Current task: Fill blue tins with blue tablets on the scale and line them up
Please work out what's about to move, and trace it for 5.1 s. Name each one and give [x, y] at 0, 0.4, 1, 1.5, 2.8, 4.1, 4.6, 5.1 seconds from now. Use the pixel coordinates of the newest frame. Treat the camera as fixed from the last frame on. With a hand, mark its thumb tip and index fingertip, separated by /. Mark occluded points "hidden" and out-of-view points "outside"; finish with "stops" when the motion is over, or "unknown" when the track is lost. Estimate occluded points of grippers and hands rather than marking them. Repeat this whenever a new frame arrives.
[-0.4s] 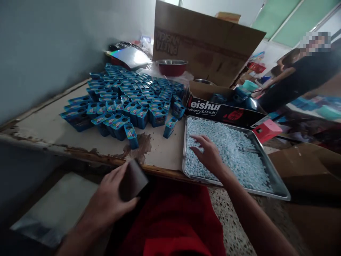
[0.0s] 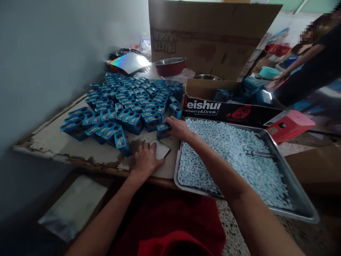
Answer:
small digital scale: [159, 150] [166, 148] [161, 151] stops
blue tin: [164, 130] [174, 120] [173, 127] [168, 131] [167, 134] [164, 139] stops
handful of blue tablets: hidden hidden hidden hidden hidden hidden [213, 144] [182, 130]
left hand: [161, 159]/[155, 145] [166, 150]/[155, 139] [148, 163]/[151, 156] [141, 161]/[143, 155] [140, 159]/[142, 157] [155, 158]/[149, 150] [147, 156]/[144, 149] [151, 149]/[148, 141]
right hand: [166, 132]/[165, 124] [173, 122]/[179, 118] [173, 131]/[178, 124] [168, 133]/[173, 128] [165, 137]/[171, 131] [206, 149]/[206, 150] [205, 138]/[210, 141] [175, 134]/[178, 133]

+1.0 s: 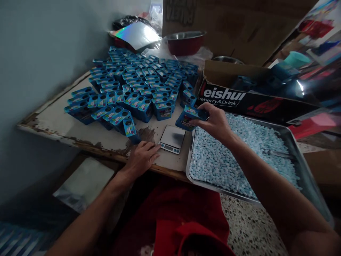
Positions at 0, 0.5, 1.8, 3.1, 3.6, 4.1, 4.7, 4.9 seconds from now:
blue tin: [191, 117] [186, 121] [182, 124] [177, 129] stops
handful of blue tablets: hidden hidden hidden hidden [235, 140] [202, 121] [189, 121] hidden
left hand: [158, 153]/[161, 145] [152, 150]/[153, 144] [150, 148]/[152, 145] [166, 148]/[159, 139] [158, 146]/[155, 138] [163, 139]/[159, 130] [161, 139]/[158, 127] [159, 139]/[156, 128]
right hand: [190, 121]/[196, 113] [185, 124]/[191, 117] [180, 128]/[187, 122] [222, 144]/[221, 145] [228, 133]/[231, 136] [194, 125]/[196, 124] [185, 126]/[182, 124] [197, 116]/[199, 115]

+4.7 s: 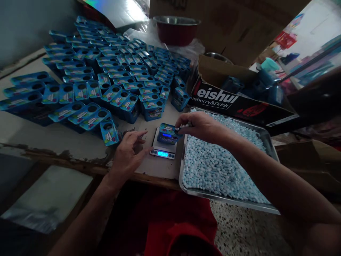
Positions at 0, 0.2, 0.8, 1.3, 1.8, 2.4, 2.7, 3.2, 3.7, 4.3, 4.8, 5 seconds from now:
handful of blue tablets: [184, 127] hidden hidden hidden hidden hidden hidden hidden hidden hidden [202, 135] [188, 126]
left hand: [151, 147]/[147, 132] [149, 147]/[145, 134] [154, 144]/[147, 130] [157, 141]/[152, 128] [156, 144]/[152, 128] [171, 130]/[169, 124] [174, 130]/[173, 127] [174, 130]/[172, 130] [163, 132]/[160, 128] [151, 149]/[150, 145] [150, 152]/[150, 147] [148, 152]/[148, 147]
right hand: [179, 132]/[177, 130] [194, 122]/[195, 121] [196, 135]/[195, 133] [181, 129]/[177, 130] [181, 129]/[178, 130] [211, 138]/[209, 135] [218, 145]/[218, 147] [215, 148]/[213, 146] [183, 131]/[178, 137] [206, 152]/[201, 151] [197, 141]/[196, 136] [185, 132]/[181, 130]

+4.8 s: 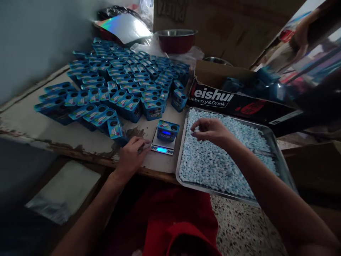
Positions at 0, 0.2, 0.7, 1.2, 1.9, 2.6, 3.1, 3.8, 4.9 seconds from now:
handful of blue tablets: [196, 129] [182, 121] [179, 121] [183, 123] [183, 121] hidden hidden hidden hidden
left hand: [150, 146]/[150, 142] [148, 146]/[149, 142] [147, 146]/[148, 143] [147, 148]/[147, 140] [148, 147]/[147, 140] [149, 147]/[148, 141] [147, 147]/[147, 142] [158, 135]/[151, 120] [170, 136]/[163, 116]
right hand: [192, 134]/[191, 131] [180, 126]/[176, 124] [173, 127]/[174, 122] [179, 121]/[178, 120] [171, 127]/[171, 125] [185, 122]/[185, 118] [167, 122]/[174, 128] [187, 113]/[187, 117] [194, 125]/[193, 122]

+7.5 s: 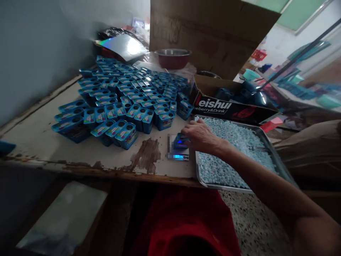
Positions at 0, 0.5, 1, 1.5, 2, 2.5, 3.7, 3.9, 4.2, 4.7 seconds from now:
blue tin: [182, 141] [184, 139] [184, 139] [183, 140] [211, 133] [208, 139] [182, 141] stops
right hand: [187, 140]/[187, 139] [210, 143]/[208, 138] [221, 154]/[218, 151] [220, 150]/[218, 149] [214, 134]/[209, 136] [220, 137]/[214, 139] [199, 133]/[196, 135] [190, 137]/[186, 139] [207, 124]/[204, 122] [173, 119]/[171, 118]

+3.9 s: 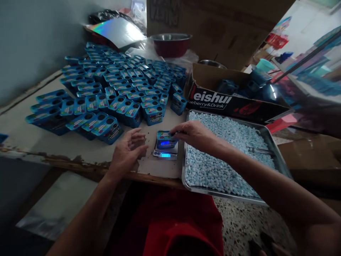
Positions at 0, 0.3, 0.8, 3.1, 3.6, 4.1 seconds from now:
blue tin: [153, 114] [153, 114] [154, 115] [170, 136] [170, 136] hidden
left hand: [150, 146]/[142, 130] [142, 150]/[137, 137] [149, 144]/[143, 131] unknown
right hand: [172, 135]/[169, 137] [194, 121]/[192, 118] [162, 113]/[160, 112] [213, 141]/[209, 141] [191, 132]/[184, 133] [187, 131]/[181, 135]

